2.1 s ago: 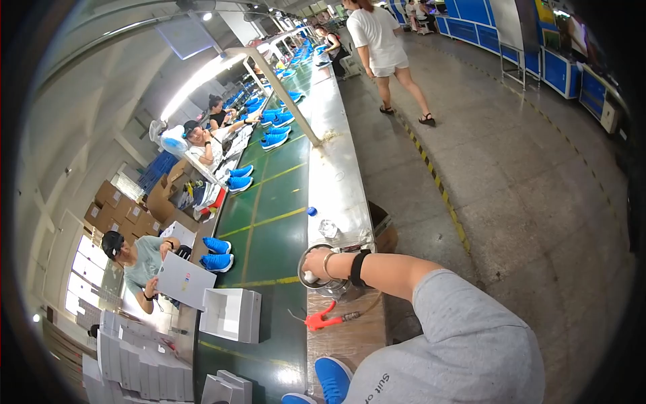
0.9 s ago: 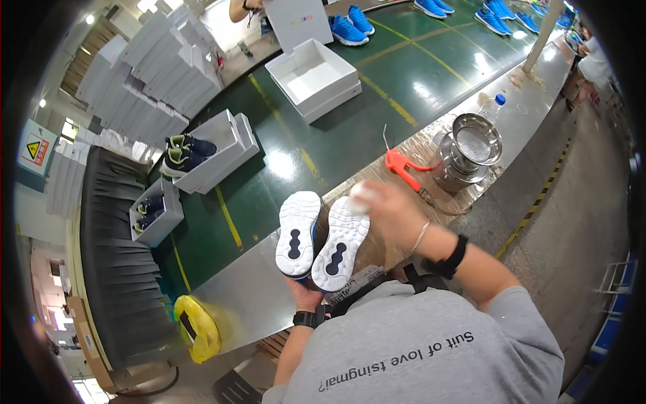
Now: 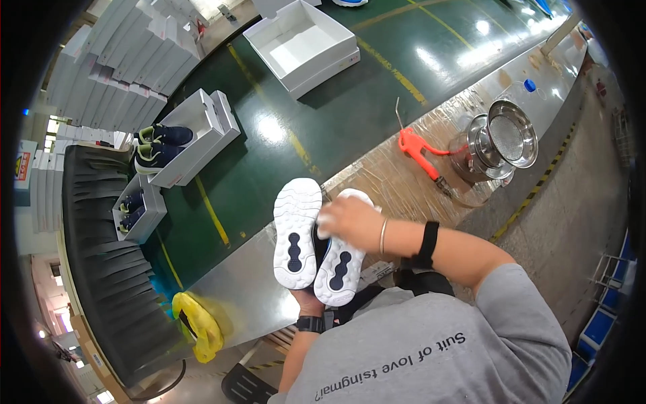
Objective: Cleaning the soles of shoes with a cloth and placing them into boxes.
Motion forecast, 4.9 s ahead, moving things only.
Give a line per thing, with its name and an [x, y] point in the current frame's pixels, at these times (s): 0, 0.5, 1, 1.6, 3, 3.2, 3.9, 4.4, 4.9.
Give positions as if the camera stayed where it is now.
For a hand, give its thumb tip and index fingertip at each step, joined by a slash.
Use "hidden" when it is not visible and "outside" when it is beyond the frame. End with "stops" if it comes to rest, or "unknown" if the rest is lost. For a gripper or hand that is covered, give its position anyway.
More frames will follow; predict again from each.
pair of blue sneakers with white soles: [319, 240] [326, 236] [321, 234] [325, 237] [313, 235] [255, 220] [251, 63] [228, 90] [228, 90]
small white cloth: [324, 224] [360, 178] [378, 225] [338, 201] [319, 183] [341, 175] [379, 208] [388, 165] [482, 130]
left hand: [285, 268]/[303, 249] [287, 264]/[305, 245] [289, 262]/[304, 243] [295, 261]/[313, 244] [300, 263]/[286, 243] [228, 229]/[238, 225] [224, 102]/[223, 83] [251, 150]/[247, 127] [305, 232]/[291, 216]
right hand: [337, 231]/[325, 229] [368, 194]/[355, 189] [390, 239]/[374, 227] [352, 206]/[339, 204] [328, 185]/[320, 179] [348, 178]/[340, 168] [383, 215]/[378, 200] [393, 181]/[390, 154] [479, 143]/[485, 122]

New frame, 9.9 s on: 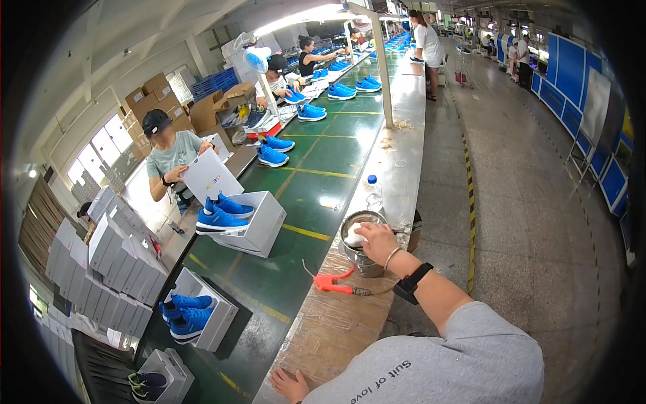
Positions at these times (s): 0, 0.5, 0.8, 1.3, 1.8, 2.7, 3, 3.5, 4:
pair of blue sneakers with white soles: [224, 214] [224, 214] [224, 214] [224, 214] [224, 214] [224, 214] [224, 214] [224, 214] [173, 270]
small white cloth: [355, 234] [355, 235] [357, 234] [359, 235] [361, 234] [371, 230] stops
white shoebox: [250, 225] [250, 225] [250, 225] [250, 225] [250, 225] [250, 225] [249, 237] [235, 282] [228, 296]
left hand: [300, 369]/[278, 368] [301, 373]/[278, 369] [302, 372]/[280, 368] [312, 371]/[290, 368] [315, 371]/[293, 367] [302, 375]/[285, 372] [291, 374]/[276, 371] [221, 324]/[209, 312] [204, 295]/[204, 292]

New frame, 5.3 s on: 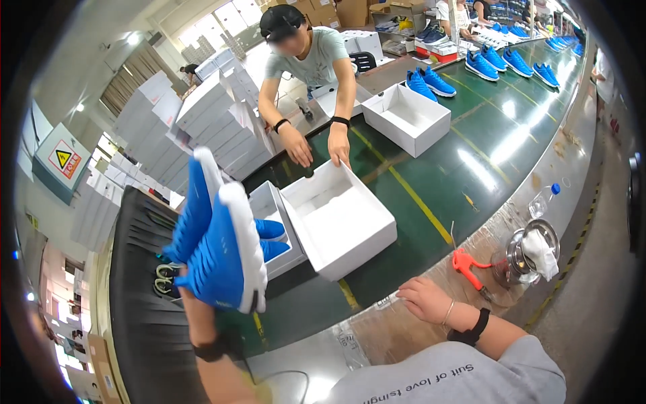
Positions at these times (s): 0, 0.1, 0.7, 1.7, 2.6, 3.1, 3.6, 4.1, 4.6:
pair of blue sneakers with white soles: [220, 237] [248, 275] [393, 321] [400, 339] [406, 334] [407, 334] [395, 312] [392, 287] [378, 317]
small white cloth: [540, 252] [540, 252] [540, 252] [408, 334] [389, 312] [360, 310] [400, 350] [471, 296] [427, 280]
left hand: [203, 266]/[199, 253] [241, 306]/[235, 289] [386, 337]/[395, 325] [392, 340]/[404, 335] [394, 330]/[403, 323] [390, 332]/[399, 325] [404, 324]/[416, 318] [403, 290]/[413, 284] [382, 303]/[391, 296]
right hand: [407, 307]/[400, 297] [399, 318]/[393, 299] [432, 350]/[433, 323] [423, 339]/[410, 334] [402, 317]/[385, 314] [376, 312]/[363, 315] [422, 361]/[408, 363] [474, 314]/[466, 309] [438, 298]/[426, 292]

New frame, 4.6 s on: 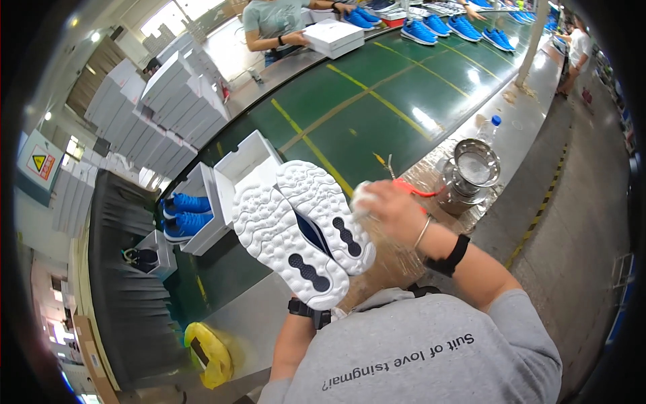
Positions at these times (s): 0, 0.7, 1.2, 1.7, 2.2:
pair of blue sneakers with white soles: [304, 230] [188, 198] [202, 183] [169, 195] [169, 195]
small white cloth: [363, 200] [359, 227] [365, 258] [372, 237] [414, 252]
left hand: [324, 235]/[335, 228] [203, 218]/[208, 212] [209, 193]/[203, 188] [244, 235]/[224, 210] [229, 215]/[218, 196]
right hand: [379, 220]/[362, 211] [376, 238]/[365, 229] [372, 269]/[365, 256] [381, 252]/[375, 237] [421, 267]/[418, 248]

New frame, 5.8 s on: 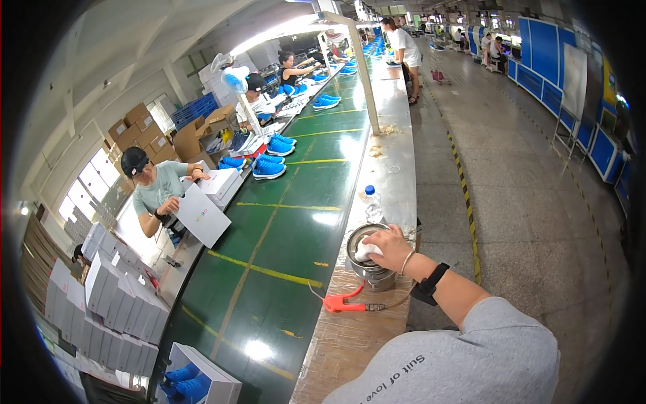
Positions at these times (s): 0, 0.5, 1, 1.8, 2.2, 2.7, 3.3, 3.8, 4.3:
small white cloth: [366, 248] [368, 248] [370, 247] [369, 247] [367, 244] [369, 241] [370, 240] [373, 237] [376, 235]
right hand: [371, 256]/[365, 245] [373, 255]/[366, 244] [374, 253]/[368, 242] [374, 253]/[368, 242] [374, 251]/[368, 240] [376, 249]/[369, 237] [376, 246]/[370, 236] [377, 244]/[371, 232] [381, 242]/[375, 231]

